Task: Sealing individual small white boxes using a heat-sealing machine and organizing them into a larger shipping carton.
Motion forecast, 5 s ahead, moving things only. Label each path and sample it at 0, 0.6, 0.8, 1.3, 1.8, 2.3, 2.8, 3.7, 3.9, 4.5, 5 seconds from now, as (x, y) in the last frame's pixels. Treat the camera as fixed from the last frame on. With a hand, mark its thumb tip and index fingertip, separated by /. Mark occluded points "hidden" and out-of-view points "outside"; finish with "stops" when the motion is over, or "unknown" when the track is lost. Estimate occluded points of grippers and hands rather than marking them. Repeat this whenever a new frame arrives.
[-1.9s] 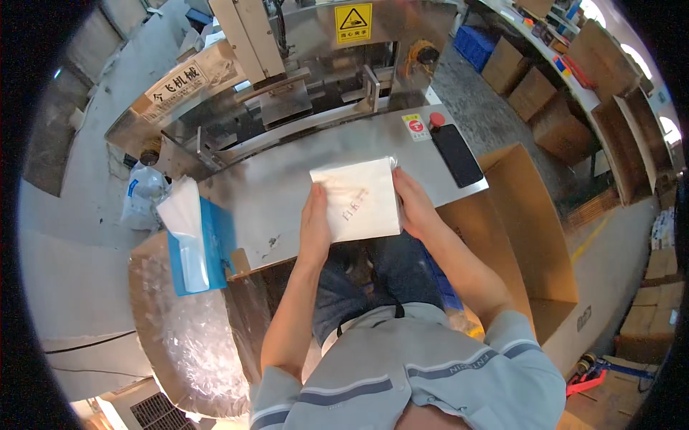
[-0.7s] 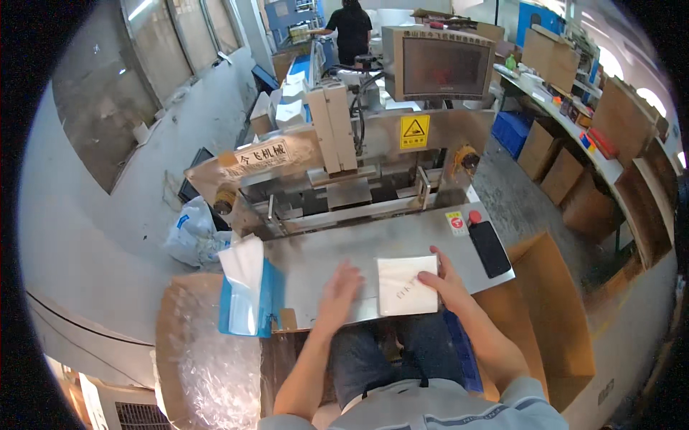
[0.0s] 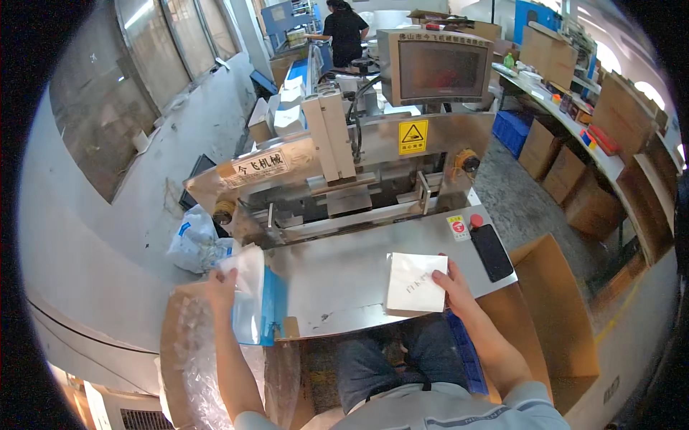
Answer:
white wrapped tissue pack: (417, 283) (419, 283) (417, 278) (499, 251) (494, 162) hidden hidden hidden hidden hidden hidden
clear plastic bag: (243, 269) (308, 282) (352, 306) (410, 282) (418, 289) (408, 289) (405, 300) (412, 319) (406, 321) (396, 318) (366, 274)
left hand: (235, 272)/(227, 273) (291, 283)/(287, 268) (342, 295)/(345, 286) (398, 292)/(396, 292) (410, 304)/(409, 299) (415, 307)/(414, 298) (415, 294)/(413, 289) (405, 316)/(401, 315) (397, 316)/(389, 311) (381, 321)/(376, 320) (347, 262)/(344, 265)
right hand: (437, 273)/(441, 257) (439, 275)/(443, 258) (439, 270)/(442, 254) (518, 247)/(529, 234) (510, 157)/(511, 162) (479, 140)/(479, 137) (503, 219)/(499, 210) (427, 303)/(427, 299) (424, 306)/(427, 302) (420, 320)/(420, 315) (395, 251)/(396, 251)

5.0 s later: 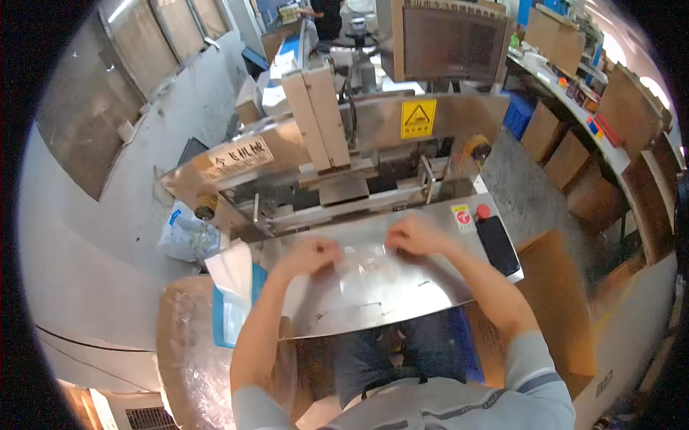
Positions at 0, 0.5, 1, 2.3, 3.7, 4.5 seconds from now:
clear plastic bag: (364, 267) (340, 212) (352, 227) hidden hidden hidden
white wrapped tissue pack: hidden hidden hidden (354, 232) (406, 261) (408, 273)
left hand: (343, 254)/(340, 255) (327, 187)/(324, 189) (386, 286)/(366, 265) (358, 278)/(322, 264) (413, 305)/(413, 297) (421, 281)/(414, 261)
right hand: (395, 242)/(397, 242) (358, 194)/(362, 189) (363, 209)/(362, 188) (365, 192)/(368, 174) (432, 227)/(417, 229) (416, 264)/(422, 240)

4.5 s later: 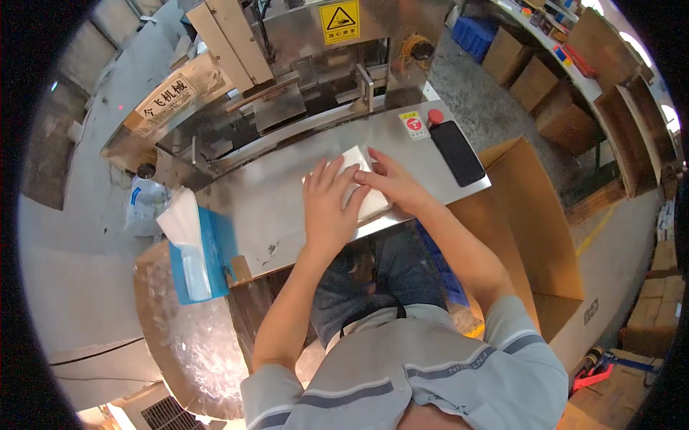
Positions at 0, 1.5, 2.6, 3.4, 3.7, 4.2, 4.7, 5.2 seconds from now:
white wrapped tissue pack: (353, 185) (381, 218) (531, 186) (478, 270) (463, 263) hidden hidden hidden
left hand: (368, 191)/(356, 171) (361, 207)/(341, 184) (392, 207)/(382, 174) (399, 204)/(384, 172) (393, 204)/(380, 171) (394, 205)/(383, 177) (191, 214)/(180, 206) (159, 230)/(159, 230)
right hand: (360, 175)/(368, 152) (404, 220)/(396, 173) (535, 194)/(552, 193) (479, 283)/(480, 279) (478, 276)/(478, 276) (504, 195)/(503, 187) (500, 205)/(497, 193) (467, 198)/(462, 183)

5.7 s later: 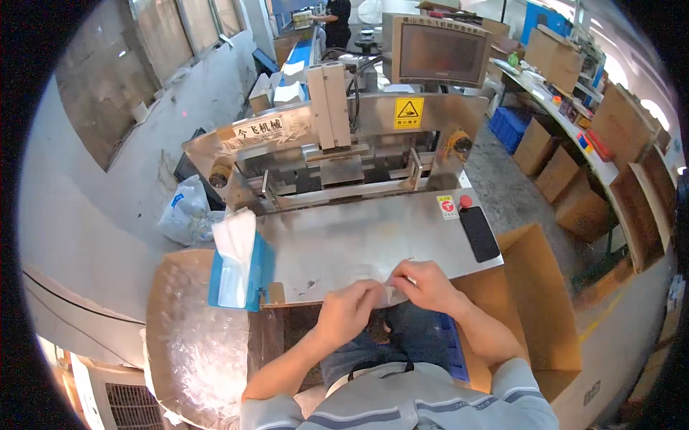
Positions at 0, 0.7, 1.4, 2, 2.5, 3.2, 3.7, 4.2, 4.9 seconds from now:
clear plastic bag: (382, 290) (386, 307) (378, 286) (346, 195) (347, 201) (348, 207) (348, 211) hidden hidden
left hand: (379, 293)/(377, 290) (386, 309)/(388, 288) (356, 290)/(355, 289) (332, 180)/(330, 179) (366, 255)/(351, 233) (368, 262)/(349, 246) (360, 261)/(333, 242) (351, 259)/(322, 242) (336, 208)/(327, 209)
right hand: (397, 286)/(399, 275) (394, 297)/(399, 293) (406, 288)/(404, 289) (368, 175)/(370, 172) (354, 195)/(357, 172) (345, 192)/(354, 168) (339, 184)/(351, 158) (366, 183)/(374, 168) (364, 211)/(369, 197)

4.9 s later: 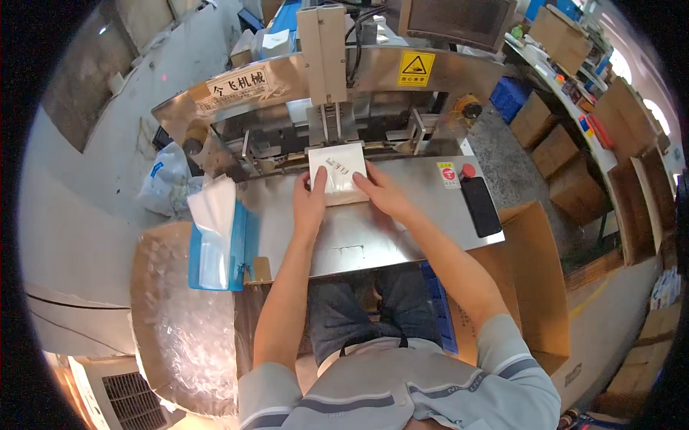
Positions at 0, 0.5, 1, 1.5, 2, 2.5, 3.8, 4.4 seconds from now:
white wrapped tissue pack: (338, 173) (371, 239) (414, 255) (458, 231) (450, 232) (489, 257) (483, 298) (529, 289)
left hand: (326, 172)/(315, 173) (361, 241)/(350, 218) (352, 178)/(341, 173) (349, 171)/(340, 166) (416, 231)/(407, 217) (460, 255)/(446, 216) (434, 223)/(434, 201) (436, 218)/(435, 208)
right hand: (357, 176)/(362, 160) (389, 235)/(393, 181) (425, 251)/(425, 210) (475, 230)/(477, 214) (464, 243)/(462, 218) (475, 285)/(484, 243) (477, 314)/(478, 317) (500, 261)/(501, 257)

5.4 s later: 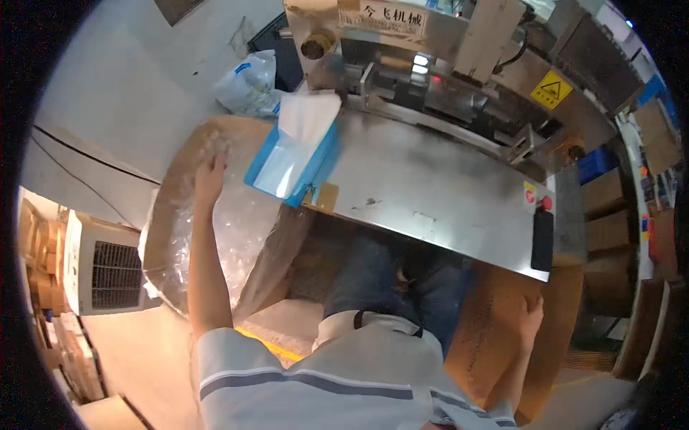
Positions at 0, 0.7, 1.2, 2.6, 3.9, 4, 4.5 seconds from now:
clear plastic bag: hidden (348, 98) (432, 265) (422, 262) (443, 131) (437, 137) (444, 136)
left hand: (229, 158)/(227, 158) (333, 115)/(331, 112) (441, 269)/(432, 268) (405, 250)/(398, 249) (435, 138)/(431, 104) (433, 151)/(415, 110) (418, 163)/(398, 138)
right hand: (530, 300)/(543, 292) (542, 289)/(560, 275) (461, 269)/(462, 265) (453, 276)/(452, 273) (455, 132)/(458, 117) stops

